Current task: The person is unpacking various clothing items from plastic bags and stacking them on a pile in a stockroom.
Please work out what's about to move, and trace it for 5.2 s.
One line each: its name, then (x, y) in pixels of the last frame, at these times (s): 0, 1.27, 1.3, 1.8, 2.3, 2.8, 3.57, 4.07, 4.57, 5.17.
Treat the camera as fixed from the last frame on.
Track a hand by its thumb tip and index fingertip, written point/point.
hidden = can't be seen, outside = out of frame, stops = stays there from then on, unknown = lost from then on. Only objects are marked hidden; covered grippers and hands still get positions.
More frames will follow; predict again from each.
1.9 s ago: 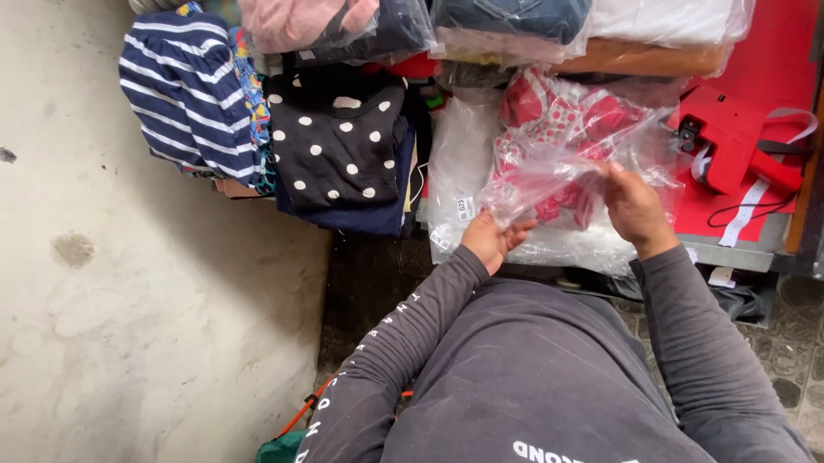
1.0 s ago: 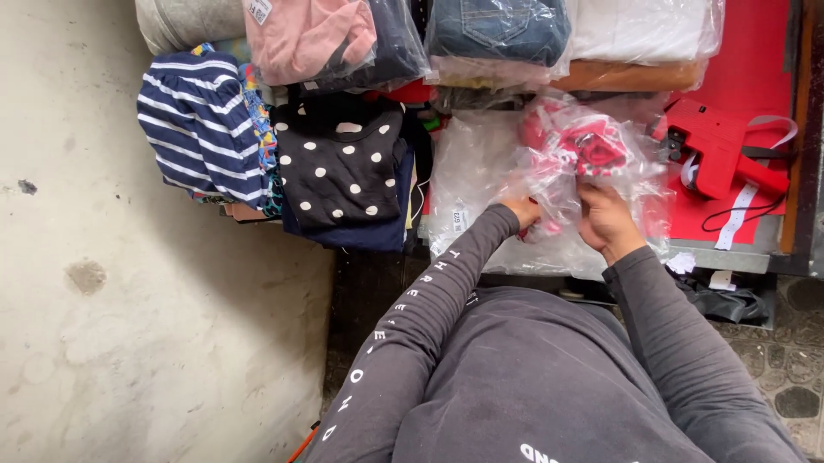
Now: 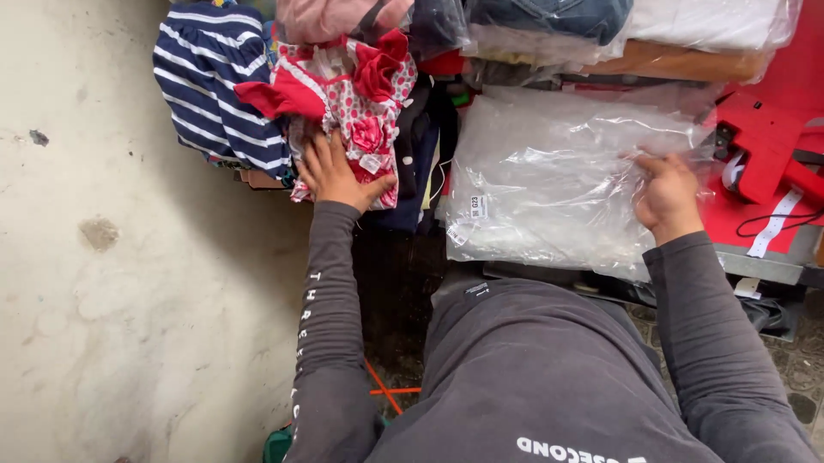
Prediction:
stack of empty clear plastic bags: (566, 190) (566, 190) (566, 190) (566, 190) (566, 190) (566, 190) (627, 167) (626, 181) (607, 188) (586, 243)
left hand: (397, 182)/(335, 136) (495, 170)/(474, 180) (492, 171)/(476, 174) (465, 213)/(452, 169) (522, 195)/(503, 151) (514, 185)/(502, 149) (558, 113)/(544, 97) (540, 169)/(533, 138) (515, 183)/(515, 162) (498, 196)/(507, 176)
right hand: (636, 162)/(647, 156) (714, 108)/(737, 99) (723, 107)/(740, 104) (674, 188)/(694, 176) (552, 218)/(581, 181) (566, 221)/(583, 187) (587, 236)/(592, 258) (603, 235)/(622, 236) (672, 187)/(690, 192) (636, 220)/(629, 217)

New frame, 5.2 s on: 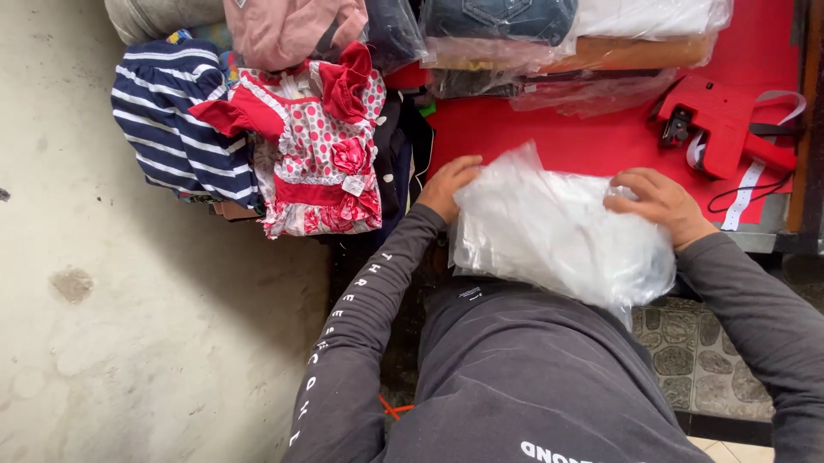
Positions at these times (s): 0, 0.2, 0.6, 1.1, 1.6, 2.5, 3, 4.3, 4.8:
stack of empty clear plastic bags: (561, 234) (561, 265) (575, 264) (550, 212) (559, 207) (564, 273) (563, 268) (549, 261) (549, 261)
white lace blouse: (646, 15) (646, 15) (646, 15) (646, 15) (646, 15) (646, 15) (646, 15) (646, 15) outside
clear plastic bag: (653, 18) (653, 18) (653, 18) (653, 18) (653, 18) (653, 18) (653, 18) (653, 18) (724, 34)
left hand: (480, 197)/(485, 176) (459, 235)/(485, 224) (481, 256)/(483, 246) (445, 168)/(473, 147) (503, 178)/(454, 155) (500, 255)/(491, 245) (523, 251)/(514, 222) (512, 275)/(526, 246) (510, 231)/(512, 213)
right hand: (616, 205)/(609, 204) (611, 261)/(598, 251) (495, 214)/(494, 204) (634, 199)/(615, 186) (668, 204)/(675, 162) (608, 269)/(611, 272) (620, 262)/(620, 269) (629, 77)/(637, 37) (794, 10)/(787, 16)

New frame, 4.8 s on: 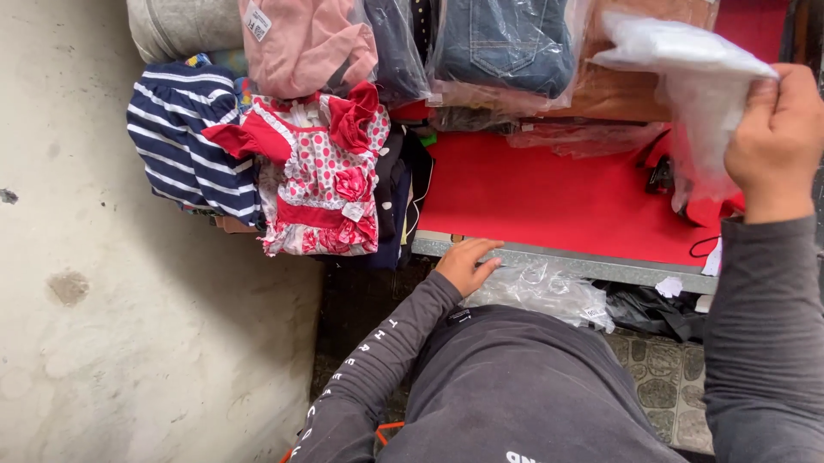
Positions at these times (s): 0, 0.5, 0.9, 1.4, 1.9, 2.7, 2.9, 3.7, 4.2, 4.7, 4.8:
white lace blouse: (689, 54) (561, 211) (549, 154) (512, 208) (518, 198) stops
clear plastic bag: (698, 96) (567, 222) (574, 168) (537, 224) (539, 220) (538, 208) stops
left hand: (499, 258)/(502, 241) (523, 217)/(511, 199) (489, 190)/(480, 161) (421, 225)/(427, 205) (508, 233)/(509, 209) (525, 277)/(528, 224) (524, 277)/(528, 223) (523, 279)/(527, 223) (522, 273)/(522, 224) (520, 255)/(512, 214) (510, 222)/(503, 198)
right hand: (763, 78)/(758, 82) (628, 187)/(633, 175) (648, 207)/(651, 193) (628, 251)/(619, 260) (621, 255)/(625, 245) (522, 261)/(518, 251) (523, 262)/(517, 247) (522, 258)/(520, 253) (666, 273)/(666, 273) (671, 282)/(689, 276) (633, 288)/(629, 286)

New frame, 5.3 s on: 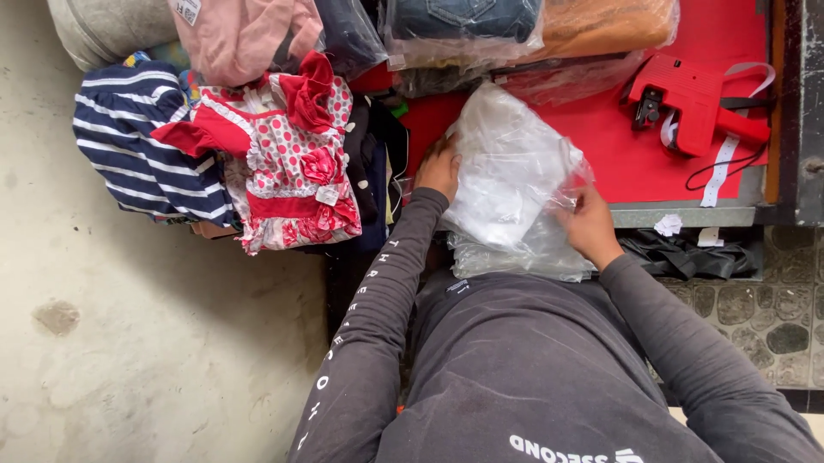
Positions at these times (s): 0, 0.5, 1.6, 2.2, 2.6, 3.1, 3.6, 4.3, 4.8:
white lace blouse: (505, 167) (496, 165) hidden (511, 148) (500, 149) (242, 144) (269, 149) stops
clear plastic bag: (521, 174) (527, 171) (523, 146) (551, 164) (551, 164) (551, 164) (551, 164) (504, 136) (518, 136)
left hand: (458, 148)/(456, 127) (460, 149)/(447, 141) (504, 165)/(468, 142) (482, 173)/(456, 153) (516, 197)/(483, 152) (331, 171)/(205, 124) (458, 188)/(449, 165) (489, 178)/(491, 143) (500, 189)/(486, 158)
right hand: (550, 208)/(568, 199) (494, 202)/(530, 168) unknown

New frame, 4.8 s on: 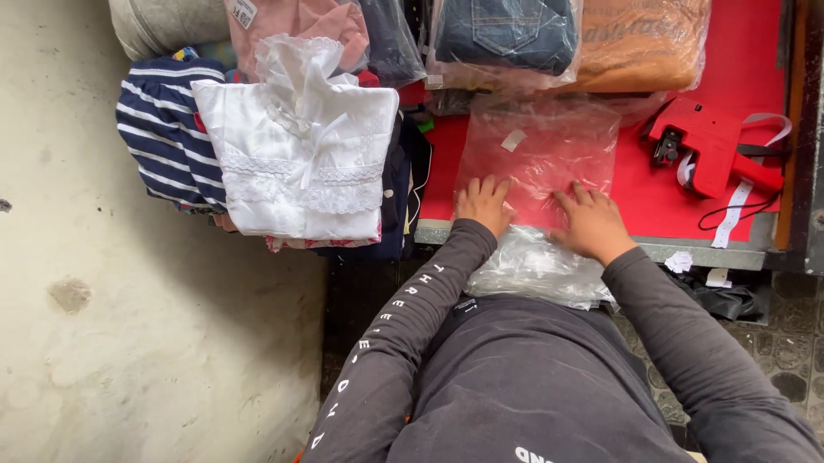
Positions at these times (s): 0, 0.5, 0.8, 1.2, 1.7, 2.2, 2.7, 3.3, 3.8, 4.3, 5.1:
clear plastic bag: (541, 161) (477, 154) stops
orange printed shirt: (640, 41) (640, 25) (652, 42) (576, 159) (571, 174) (571, 174) (571, 174) (571, 174) (559, 173) (545, 181) (551, 187)
clear plastic bag with D04 label: (642, 44) (642, 28) (655, 44) (583, 161) (574, 173) (578, 176) (576, 177) (578, 179) (556, 182) (548, 191) (555, 200)
small white sticker: hidden hidden (608, 106) (556, 160) (502, 215) (502, 213) (580, 220) hidden hidden hidden hidden
left hand: (513, 210)/(502, 179) (521, 228)/(505, 179) (529, 200)/(513, 171) (519, 198)/(503, 171) (497, 215)/(493, 209) (505, 215)/(507, 210) (480, 213)/(480, 210) (496, 205)/(492, 208) (467, 193)/(473, 200) (501, 232)/(501, 234) (510, 234)/(513, 226)
right hand: (545, 227)/(557, 189) (641, 66)/(626, 43) (723, 53)/(712, 27) (589, 211)/(574, 204) (510, 223)/(510, 214) (512, 217)/(516, 212) (587, 217)/(586, 216) (648, 258)/(666, 252) (592, 197)/(588, 200) (604, 191)/(640, 180) (624, 157)/(646, 149)

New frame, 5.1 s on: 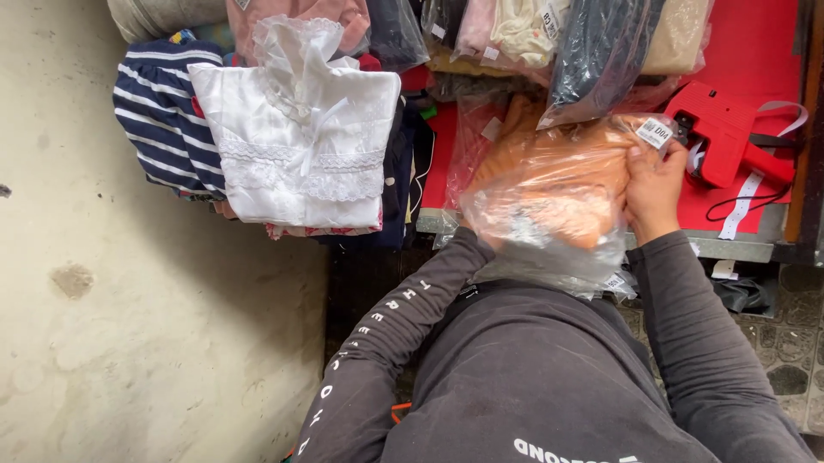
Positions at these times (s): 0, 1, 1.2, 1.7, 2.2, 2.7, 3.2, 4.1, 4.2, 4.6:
orange printed shirt: (556, 180) (526, 224) (518, 249) (270, 153) (309, 123) stops
clear plastic bag with D04 label: (560, 193) (531, 197) (523, 177) (493, 187) (503, 170) stops
blue jeans in clear bag: (601, 55) (601, 55) (601, 55) (601, 55) (601, 55) (601, 55) (595, 45) (574, 150) stops
left hand: (513, 227)/(516, 219) (485, 258)/(496, 244) (474, 256)/(487, 244) (207, 250)/(200, 203) (311, 137)/(290, 115) (468, 164)/(473, 141) (526, 218)/(504, 168) (514, 216)/(500, 200) (511, 204)/(502, 199) (506, 219)/(499, 192)
right hand: (632, 149)/(655, 141) (578, 153)/(577, 140) (587, 145)/(588, 132) (599, 146)/(599, 130) (532, 195)/(548, 169) (519, 229)/(533, 174) (579, 103)/(611, 45) (543, 200)/(538, 178) (542, 199)/(541, 178) (536, 205)/(534, 205)

